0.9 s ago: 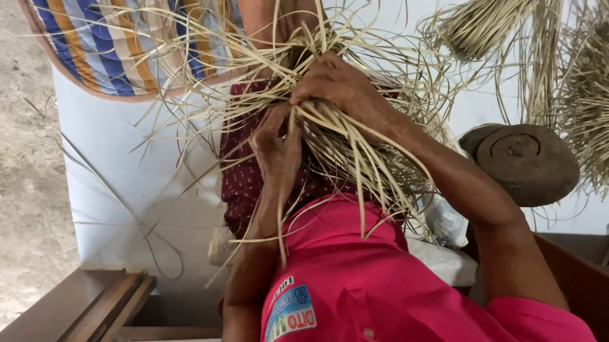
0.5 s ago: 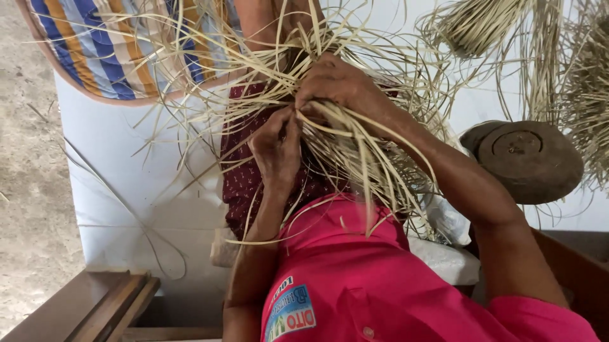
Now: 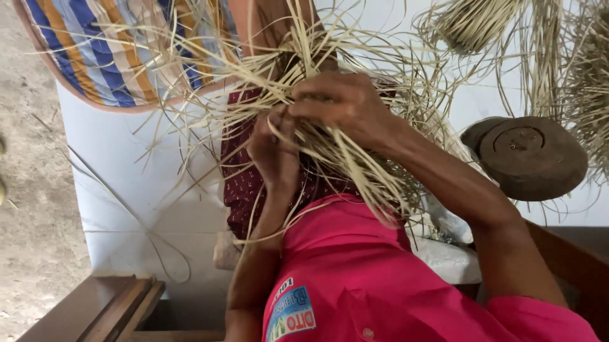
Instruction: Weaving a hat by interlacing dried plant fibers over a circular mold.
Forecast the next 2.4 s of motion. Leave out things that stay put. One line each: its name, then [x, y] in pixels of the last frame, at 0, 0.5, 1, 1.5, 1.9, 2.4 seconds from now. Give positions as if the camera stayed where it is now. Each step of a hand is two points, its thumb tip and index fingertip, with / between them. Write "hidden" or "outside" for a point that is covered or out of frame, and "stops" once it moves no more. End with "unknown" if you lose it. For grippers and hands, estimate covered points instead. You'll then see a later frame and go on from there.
left hand: [287, 109]/[289, 110] [291, 106]/[293, 105] [293, 111]/[297, 111] [303, 116]/[298, 104] [310, 107]/[299, 98] [299, 98]/[299, 114]
right hand: [299, 109]/[293, 106] [306, 108]/[306, 107] [310, 113]/[303, 102] [311, 103]/[303, 105] [298, 83]/[304, 70] [307, 91]/[310, 93]

